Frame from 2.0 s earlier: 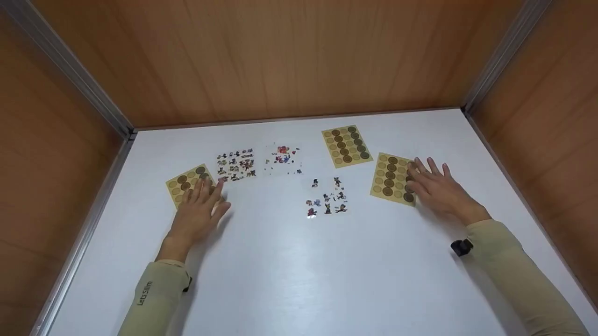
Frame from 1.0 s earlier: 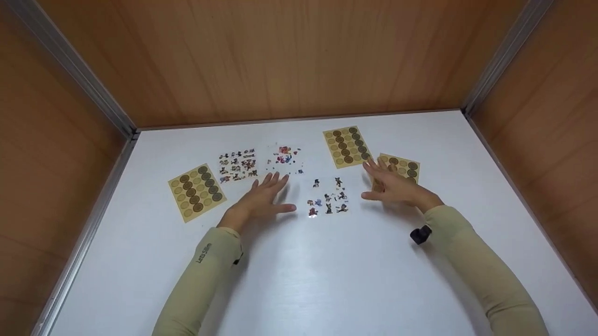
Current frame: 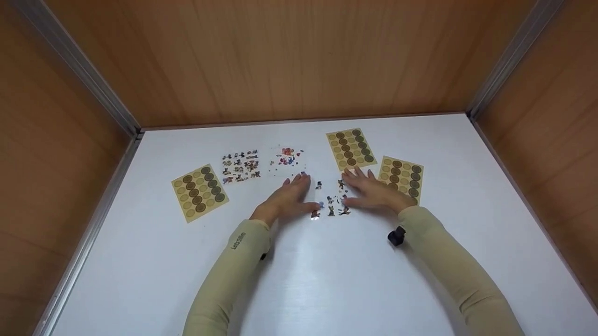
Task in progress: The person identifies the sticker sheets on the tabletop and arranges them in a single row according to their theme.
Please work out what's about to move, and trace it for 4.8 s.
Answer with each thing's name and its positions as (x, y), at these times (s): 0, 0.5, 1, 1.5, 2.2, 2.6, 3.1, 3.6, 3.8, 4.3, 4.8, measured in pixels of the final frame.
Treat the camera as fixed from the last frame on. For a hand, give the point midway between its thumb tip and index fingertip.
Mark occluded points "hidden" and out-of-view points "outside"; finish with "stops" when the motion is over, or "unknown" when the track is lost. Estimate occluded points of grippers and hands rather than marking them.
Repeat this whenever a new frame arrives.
left hand: (311, 190) (311, 190) (312, 191) (311, 192) (311, 193) (311, 193) (311, 190) (312, 190) (311, 190) (308, 183) (305, 177)
right hand: (338, 188) (337, 190) (337, 190) (337, 191) (337, 192) (337, 184) (343, 174) (339, 178) (336, 181) (339, 180) (340, 174)

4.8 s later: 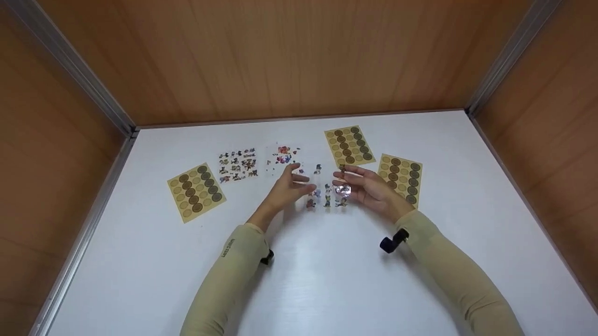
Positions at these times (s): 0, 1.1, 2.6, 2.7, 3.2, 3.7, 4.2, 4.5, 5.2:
clear sticker sheet with scattered cartoon figures: (327, 187) (308, 198) (225, 239) (224, 240) (219, 248) (218, 249) (217, 244) stops
left hand: (304, 176) (291, 192) (205, 227) (204, 227) (200, 230) (199, 231) (200, 227) stops
right hand: (338, 173) (320, 185) (240, 223) (238, 226) (232, 241) (231, 245) (231, 239) stops

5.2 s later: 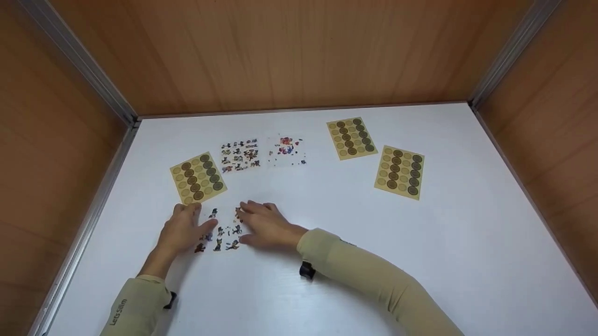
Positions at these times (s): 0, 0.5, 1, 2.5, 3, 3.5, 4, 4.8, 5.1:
left hand: (204, 213) (204, 213) (205, 202) (276, 147) (276, 151) (277, 154) (280, 158) stops

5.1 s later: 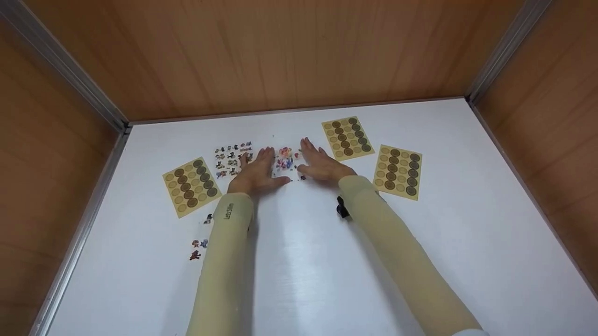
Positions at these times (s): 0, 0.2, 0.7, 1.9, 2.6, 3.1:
left hand: (277, 162) (278, 163) (280, 163) (280, 161) (278, 161) (265, 152)

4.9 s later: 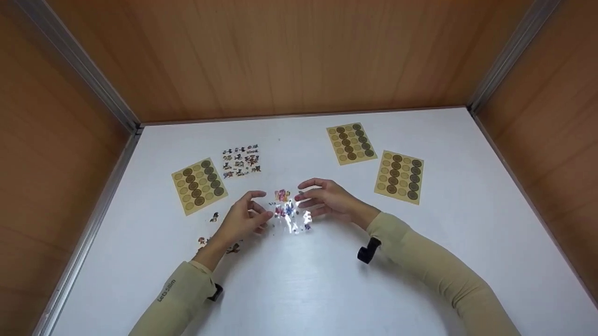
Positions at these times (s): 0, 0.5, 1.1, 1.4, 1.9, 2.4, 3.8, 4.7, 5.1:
clear sticker sheet with pink and blue designs: (288, 211) (282, 222) (277, 227) stops
left hand: (265, 204) (259, 214) (257, 217) (254, 218) (250, 216) (252, 219) (253, 230) (254, 230) (245, 205)
right hand: (297, 192) (296, 199) (285, 216) (282, 231) (283, 234) (284, 236) unknown

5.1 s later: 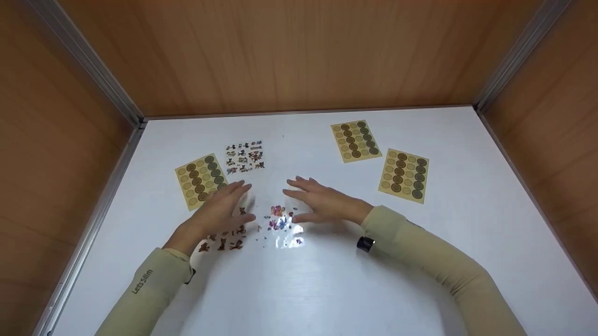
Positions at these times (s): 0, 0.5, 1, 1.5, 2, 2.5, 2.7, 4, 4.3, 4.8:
clear sticker sheet with dense cartoon rows: (245, 157) (245, 157) (245, 157) (245, 156) (246, 156) (253, 158) (264, 163) (271, 170) stops
left hand: (248, 201) (233, 165) (232, 158) (233, 156) (231, 155) (241, 158) (250, 160) (258, 169) stops
right hand: (283, 207) (272, 168) (271, 164) (265, 164) (260, 167) (263, 164) (270, 164) (284, 168) unknown

